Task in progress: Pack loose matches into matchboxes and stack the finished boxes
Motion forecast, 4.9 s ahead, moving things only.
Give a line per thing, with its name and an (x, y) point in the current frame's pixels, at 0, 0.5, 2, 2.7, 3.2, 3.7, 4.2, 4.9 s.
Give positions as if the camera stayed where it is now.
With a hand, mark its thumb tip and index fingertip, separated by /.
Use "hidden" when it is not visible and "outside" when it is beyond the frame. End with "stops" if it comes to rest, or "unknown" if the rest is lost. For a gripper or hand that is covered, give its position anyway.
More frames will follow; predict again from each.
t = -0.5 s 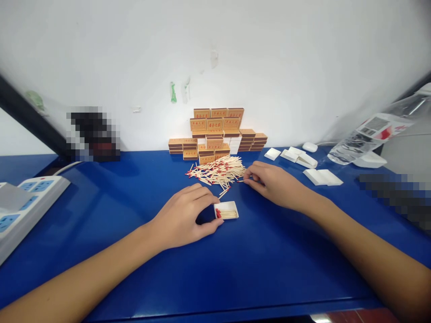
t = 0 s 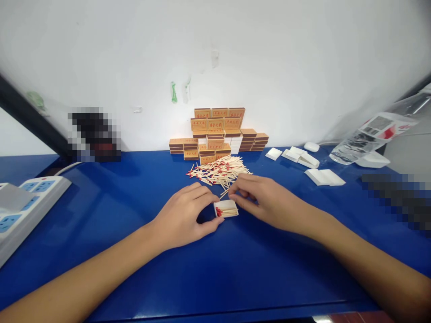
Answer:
red-tipped match: (224, 194) (228, 191) (228, 208) hidden hidden hidden hidden hidden
right hand: (233, 196)/(233, 201) (234, 189)/(245, 198) (238, 212)/(239, 212) (230, 207)/(230, 211) (231, 210)/(233, 212) (232, 212)/(232, 216) (235, 209)/(230, 215) (230, 186)/(233, 189)

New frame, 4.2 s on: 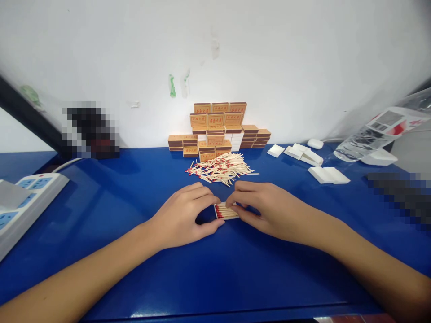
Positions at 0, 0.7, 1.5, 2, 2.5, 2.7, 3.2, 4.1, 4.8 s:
red-tipped match: hidden (226, 184) (223, 203) hidden hidden hidden hidden hidden hidden
red-tipped match: hidden hidden hidden hidden (227, 180) (232, 182) (246, 185) (225, 203) hidden
left hand: (223, 220)/(223, 209) (221, 219)/(224, 203) (218, 216)/(220, 199) (219, 217)/(221, 200) (219, 217)/(220, 200) (219, 217)/(221, 200) (221, 217)/(222, 198) (220, 218)/(224, 196) (220, 217)/(225, 193)
right hand: (234, 208)/(229, 213) (230, 183)/(233, 187) (230, 203)/(228, 206) (239, 179)/(240, 179) (228, 179)/(235, 180) (236, 182)/(240, 185) (249, 188)/(254, 189) (231, 201)/(232, 204) (232, 202)/(238, 207)

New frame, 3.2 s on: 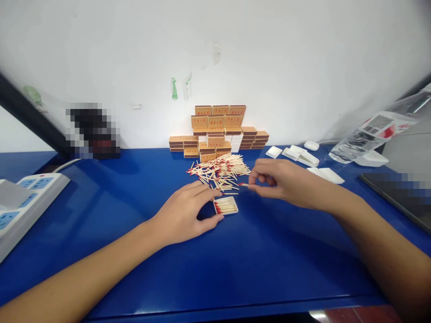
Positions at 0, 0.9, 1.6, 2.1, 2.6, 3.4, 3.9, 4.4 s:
red-tipped match: (246, 185) (226, 202) hidden hidden hidden hidden hidden hidden
red-tipped match: hidden hidden hidden hidden hidden (225, 191) (240, 194) (238, 195)
left hand: (222, 215)/(224, 197) (222, 217)/(225, 196) (222, 215)/(226, 192) (222, 219)/(227, 195) (220, 216)/(227, 190) stops
right hand: (250, 187)/(254, 189) (232, 200)/(233, 203) (233, 201)/(238, 206) (238, 195)/(244, 200) (237, 187)/(239, 189) (228, 191)/(234, 193) (242, 195)/(247, 196) (243, 197)/(250, 200)

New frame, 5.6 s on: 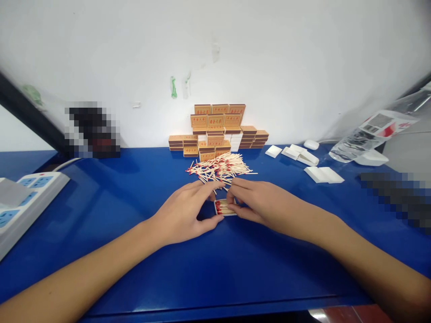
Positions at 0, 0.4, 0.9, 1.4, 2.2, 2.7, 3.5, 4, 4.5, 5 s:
red-tipped match: hidden hidden hidden hidden hidden (230, 191) (236, 192) (225, 203) hidden hidden
right hand: (227, 210)/(232, 209) (229, 210)/(233, 213) (231, 209)/(240, 214) (227, 211)/(236, 215) (233, 206)/(239, 212) (234, 190)/(240, 194) (240, 190)/(245, 195) (230, 200)/(230, 202) stops

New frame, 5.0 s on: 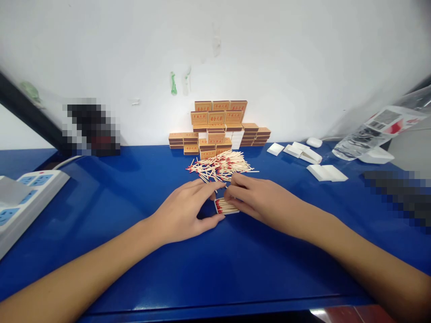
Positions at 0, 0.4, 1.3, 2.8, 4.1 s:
red-tipped match: hidden (237, 181) (228, 198) (226, 203) hidden
right hand: (230, 199)/(232, 202) (239, 181)/(241, 184) (235, 196)/(240, 200) (232, 205)/(234, 209) (226, 185)/(227, 187)

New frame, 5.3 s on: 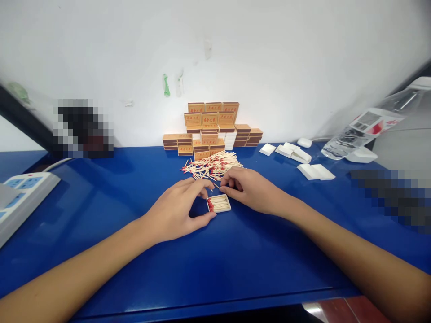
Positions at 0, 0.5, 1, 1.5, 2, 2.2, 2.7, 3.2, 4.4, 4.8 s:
red-tipped match: (218, 188) (217, 190) (218, 200) hidden hidden hidden hidden hidden hidden hidden
red-tipped match: hidden hidden hidden (227, 179) (218, 202) (217, 203) hidden hidden hidden hidden
right hand: (223, 188)/(225, 191) (223, 190)/(228, 194) (226, 190)/(226, 193) (230, 181)/(232, 184) (227, 202)/(227, 206) (224, 204)/(223, 208) (225, 202)/(216, 205) (225, 202)/(215, 206) (262, 149)/(266, 143) (257, 129)/(262, 135)

